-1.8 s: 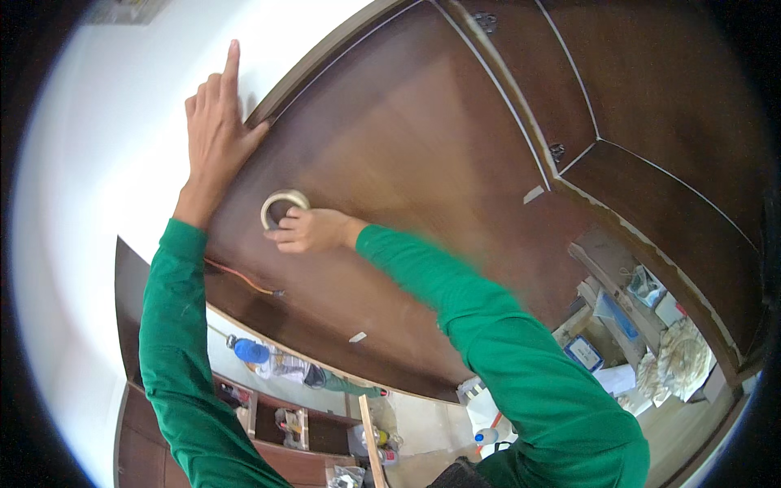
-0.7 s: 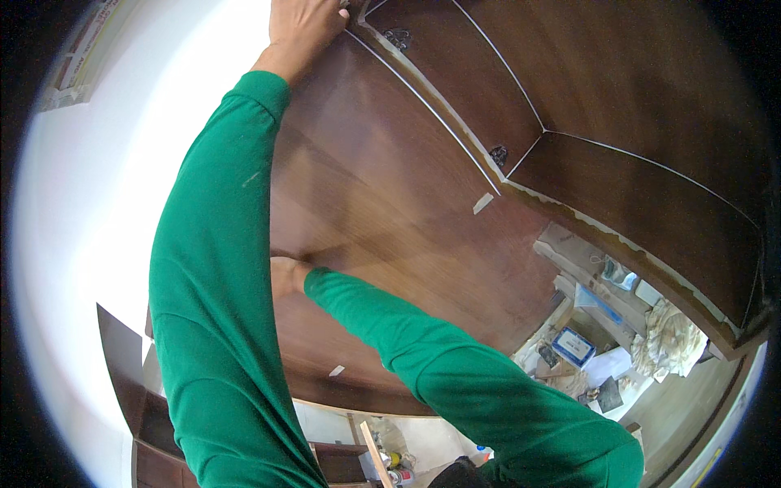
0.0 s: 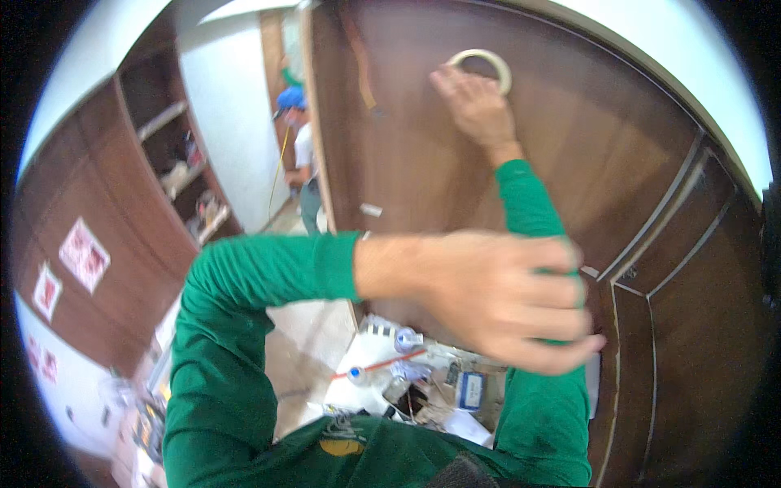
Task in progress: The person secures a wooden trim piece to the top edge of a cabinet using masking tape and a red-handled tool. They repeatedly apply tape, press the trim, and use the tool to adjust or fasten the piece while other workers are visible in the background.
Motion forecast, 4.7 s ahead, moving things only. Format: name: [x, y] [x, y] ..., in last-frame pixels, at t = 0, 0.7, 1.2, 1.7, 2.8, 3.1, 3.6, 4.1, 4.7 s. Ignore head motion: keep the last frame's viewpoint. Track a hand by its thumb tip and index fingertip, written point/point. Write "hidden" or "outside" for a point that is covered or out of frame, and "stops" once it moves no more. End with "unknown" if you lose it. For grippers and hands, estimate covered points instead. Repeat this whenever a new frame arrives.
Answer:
masking tape roll: [478, 73] [462, 128] [439, 359] hidden hidden hidden hidden [382, 443] [387, 445]
left hand: [539, 347]/[580, 339] [313, 469]/[308, 471] [280, 332]/[295, 313] outside [350, 416]/[345, 411] [316, 406]/[310, 407] [318, 436]/[313, 447] [359, 449]/[346, 446] [396, 418]/[391, 406]
right hand: [455, 96]/[437, 76] [449, 136]/[446, 109] [433, 372]/[433, 354] [430, 411]/[432, 398] [436, 422]/[440, 420] [423, 428]/[427, 426] [408, 446]/[410, 435] [374, 451]/[378, 443] [380, 455]/[382, 440]

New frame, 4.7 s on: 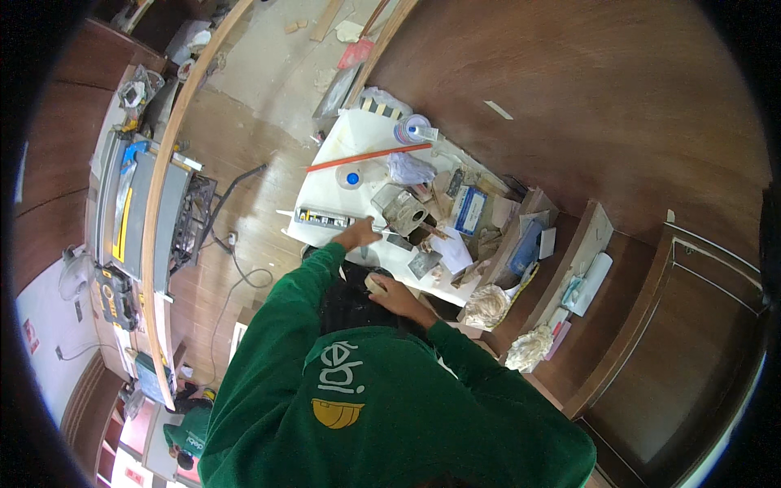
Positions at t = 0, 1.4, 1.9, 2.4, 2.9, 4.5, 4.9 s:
masking tape roll: [376, 284] [433, 248] hidden hidden hidden [433, 249] [433, 249]
thin red-handled brush: hidden [390, 259] [444, 250] [455, 240] hidden hidden hidden
small metal can: [399, 209] [399, 209] [399, 209] [399, 209] hidden [355, 211] [342, 201]
left hand: [379, 238]/[370, 217] [345, 273]/[343, 268] [414, 269]/[413, 260] [453, 244]/[444, 234] [431, 223]/[420, 194] [351, 193]/[354, 194] [344, 187]/[344, 200]
right hand: [369, 299]/[368, 275] [422, 260]/[437, 247] [426, 284]/[449, 264] [444, 250]/[451, 246] [428, 267]/[429, 257] [426, 322]/[429, 321] [433, 324]/[438, 321]

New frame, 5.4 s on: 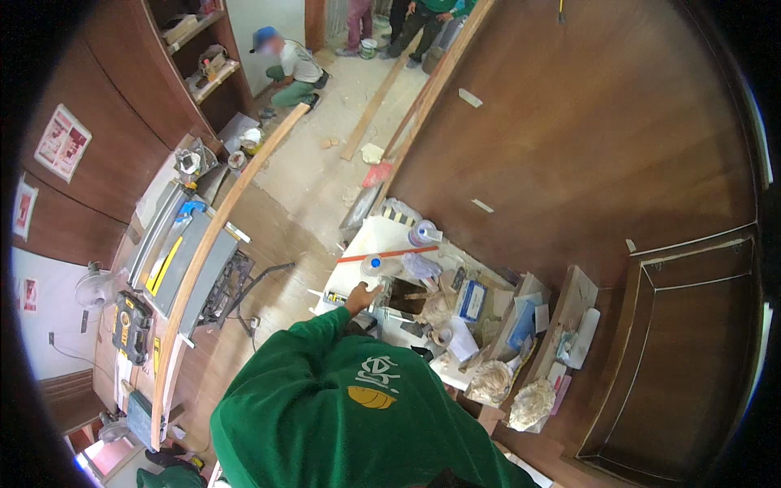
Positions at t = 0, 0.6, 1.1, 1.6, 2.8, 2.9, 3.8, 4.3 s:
left hand: [381, 288]/[366, 288] [387, 316]/[381, 288] [384, 300]/[364, 281] [390, 304]/[371, 287] [384, 299]/[375, 294] [384, 301]/[377, 296] [370, 318]/[362, 308] [318, 357]/[312, 353]
right hand: [433, 375]/[435, 374] [440, 357]/[441, 357] [436, 346]/[437, 346] [439, 334]/[441, 330] [439, 394]/[439, 395] [439, 399]/[438, 399] [436, 381]/[434, 380] [448, 327]/[446, 322]

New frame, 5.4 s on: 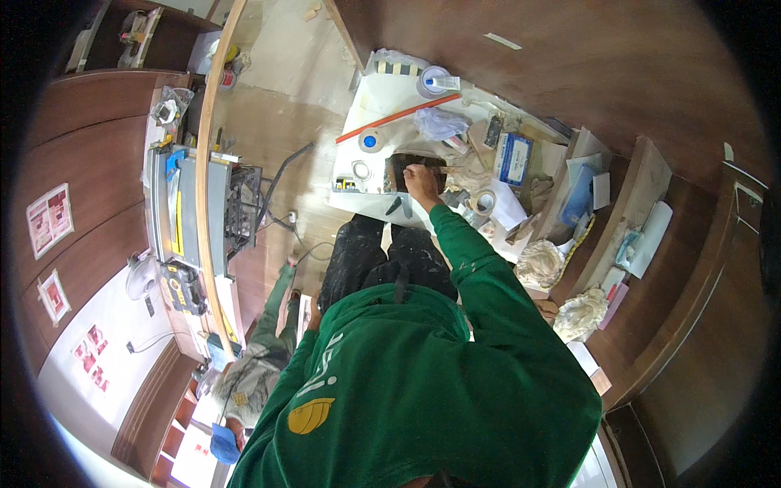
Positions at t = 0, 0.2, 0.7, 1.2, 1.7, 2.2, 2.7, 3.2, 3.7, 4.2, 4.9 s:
thin red-handled brush: [424, 174] [418, 172] [467, 200] [471, 213] [471, 203] [470, 200] [469, 210] [430, 125] [432, 63] [530, 93] [562, 166]
left hand: [331, 302]/[332, 301] [332, 291]/[334, 289] [334, 225]/[335, 223] [338, 232]/[342, 231] [337, 233]/[341, 231] [335, 226]/[341, 227] [359, 204]/[362, 204] [459, 177]/[476, 153] [456, 107]/[463, 99] [501, 175]/[558, 75] unknown
right hand: [403, 171]/[407, 173] [414, 175]/[415, 173] [482, 217]/[479, 206] [487, 233]/[483, 220] [498, 214]/[492, 207] [499, 220]/[495, 213] [489, 220]/[484, 214] [505, 202]/[485, 178] [516, 161]/[499, 130] [505, 153]/[498, 125] [535, 204]/[531, 182]

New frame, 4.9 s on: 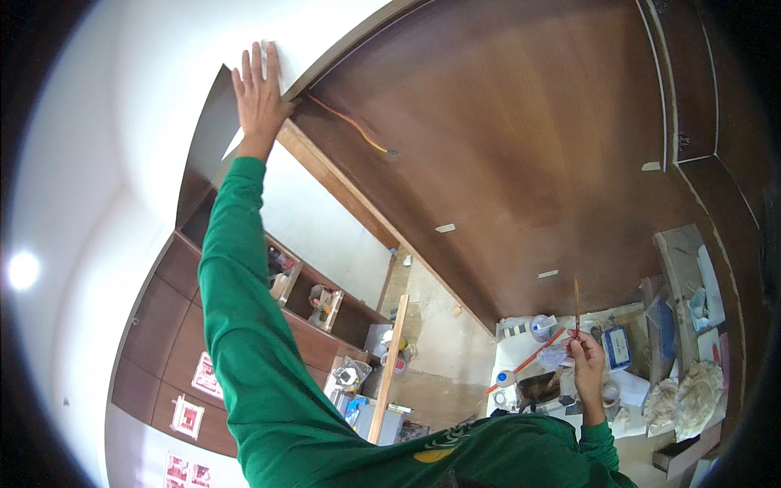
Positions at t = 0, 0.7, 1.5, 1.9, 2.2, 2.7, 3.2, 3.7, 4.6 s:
thin red-handled brush: [577, 311] [592, 314] [644, 379] [612, 311] [524, 226] [397, 117] [363, 106] [345, 105] [337, 104]
left hand: [294, 98]/[271, 45] [409, 3]/outside unknown
right hand: [574, 341]/[570, 333] [590, 345]/[584, 340] [625, 404]/[622, 399] [606, 347]/[608, 329] [547, 263]/[538, 246] [427, 149]/[423, 137] [389, 131]/[384, 115] [371, 133]/[366, 118] [366, 130]/[361, 114]

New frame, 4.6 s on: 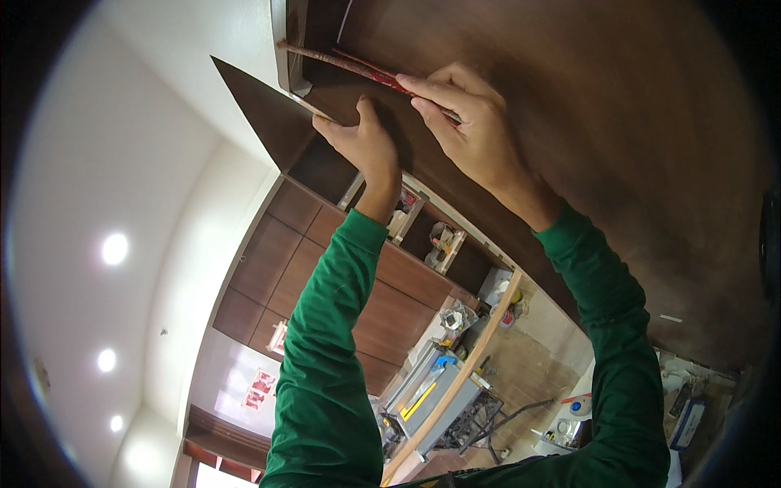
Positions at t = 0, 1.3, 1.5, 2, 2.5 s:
thin red-handled brush: [360, 70] [437, 147] [551, 225] [667, 380] [654, 404]
left hand: [362, 99]/[335, 97] [367, 103]/[333, 107] [366, 90]/[326, 94] [395, 66]/[398, 65] [417, 36]/[396, 40]
right hand: [424, 101]/[406, 77] [496, 201]/[483, 173] [560, 291]/[559, 266] [654, 438]/[657, 425] [645, 445]/[662, 422]

